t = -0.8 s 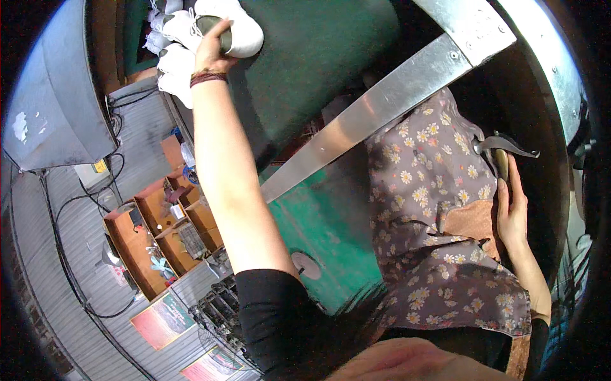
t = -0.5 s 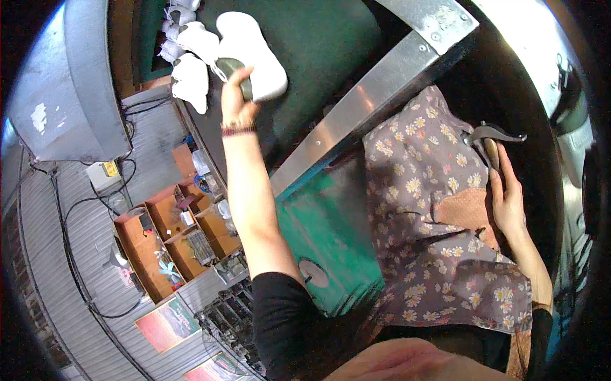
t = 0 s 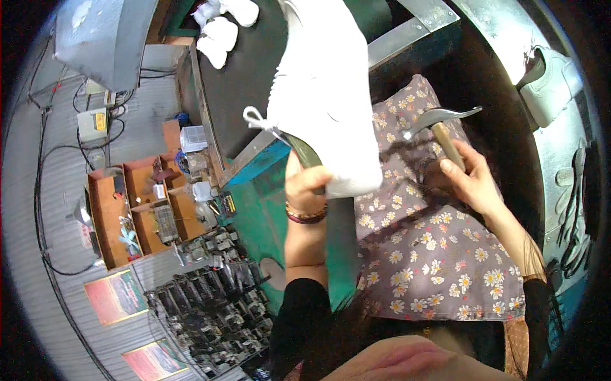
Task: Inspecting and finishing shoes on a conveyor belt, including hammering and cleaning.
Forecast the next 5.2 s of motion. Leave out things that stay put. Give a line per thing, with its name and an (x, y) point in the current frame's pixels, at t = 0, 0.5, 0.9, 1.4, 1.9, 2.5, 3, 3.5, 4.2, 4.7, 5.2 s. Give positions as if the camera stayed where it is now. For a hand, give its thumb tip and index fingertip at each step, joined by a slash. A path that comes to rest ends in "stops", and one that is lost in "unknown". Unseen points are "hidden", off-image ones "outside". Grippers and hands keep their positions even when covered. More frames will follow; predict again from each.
white lace-up shoe on a green last: (323, 100) (390, 179) (380, 162) (420, 154) (432, 155) (424, 159) (426, 164) (423, 161) (416, 156) (411, 153) (399, 152)
wooden-handled cobbler's hammer: (439, 126) (467, 143) (461, 139) (468, 100) (483, 111) (455, 135) (441, 157) (441, 149) hidden hidden (463, 127)
left hand: (322, 172)/(321, 121) (355, 200)/(333, 133) (359, 175)/(347, 140) (380, 187)/(367, 151) (409, 186)/(403, 147) (410, 184)/(403, 146) (411, 182)/(405, 151) (409, 185)/(406, 148) (404, 179)/(399, 143) (403, 167)/(398, 141) (370, 165)/(389, 174)
right hand: (443, 164)/(440, 145) (488, 161)/(459, 166) (467, 160)/(458, 163) (459, 134)/(465, 118) (478, 127)/(480, 110) (463, 169)/(455, 146) (452, 178)/(442, 157) (446, 179)/(432, 156) (493, 154)/(503, 131) (489, 132)/(490, 108) (466, 159)/(463, 135)

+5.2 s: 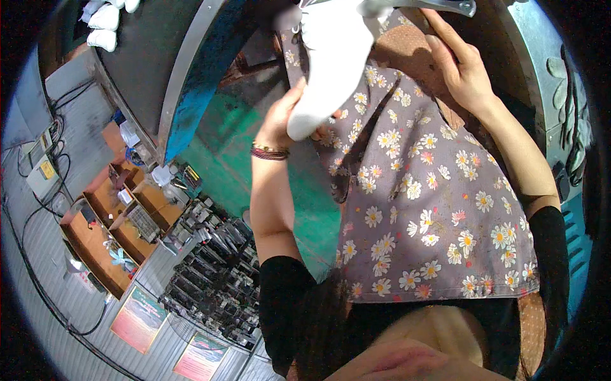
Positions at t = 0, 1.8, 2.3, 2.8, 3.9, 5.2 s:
white lace-up shoe on a green last: (332, 52) (346, 38) (341, 28) (333, 29) (340, 44) (150, 28)
wooden-handled cobbler's hammer: (416, 4) (371, 7) outside outside (396, 8) (408, 35)
left hand: (296, 79)/(327, 83) (367, 73)/(311, 37) (359, 73)/(302, 37) (346, 68)/(322, 38) (347, 75)/(303, 40) (186, 63)/(137, 62)
right hand: (431, 44)/(419, 14) (413, 37)/(390, 12) (450, 25)/outside (407, 25)/outside (421, 48)/(407, 18) (428, 62)/(423, 44)

